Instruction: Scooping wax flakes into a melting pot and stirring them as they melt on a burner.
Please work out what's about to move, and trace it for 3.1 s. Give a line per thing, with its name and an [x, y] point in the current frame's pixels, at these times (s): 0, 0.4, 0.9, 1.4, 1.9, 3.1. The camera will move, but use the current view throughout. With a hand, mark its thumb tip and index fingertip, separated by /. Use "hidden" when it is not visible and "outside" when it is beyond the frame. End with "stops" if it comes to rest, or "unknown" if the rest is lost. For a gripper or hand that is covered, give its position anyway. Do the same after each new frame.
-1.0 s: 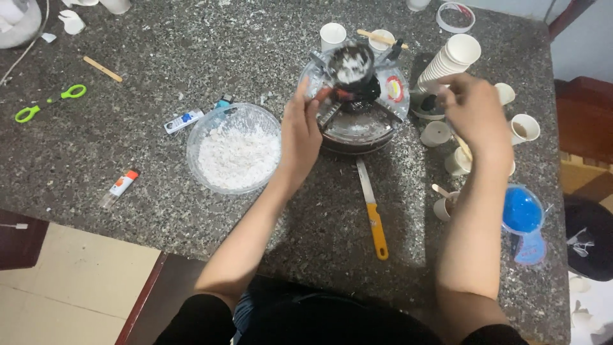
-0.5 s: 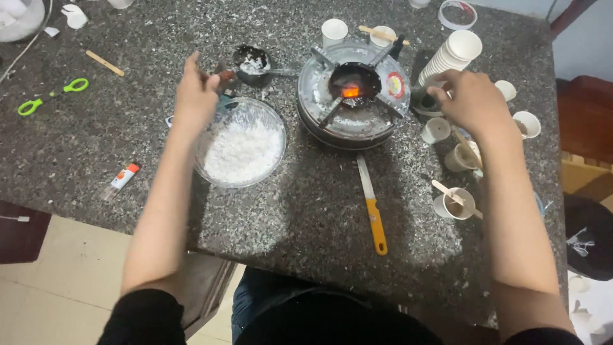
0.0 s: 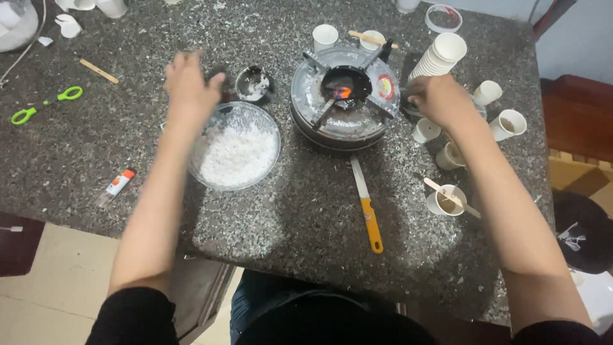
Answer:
small metal melting pot with reddish-brown handle: [253, 83] [253, 83] [253, 83] [253, 83] [251, 83] [349, 78]
left hand: [224, 77]/[204, 53] [324, 121]/[322, 95] [319, 118]/[324, 91] [323, 121]/[319, 105] [208, 100]/[208, 90] [298, 83]/[300, 78]
right hand: [411, 99]/[409, 89] [411, 87]/[409, 91] [410, 86]/[411, 90] [412, 84]/[413, 90] [430, 77]/[440, 75] [522, 90]/[524, 80]

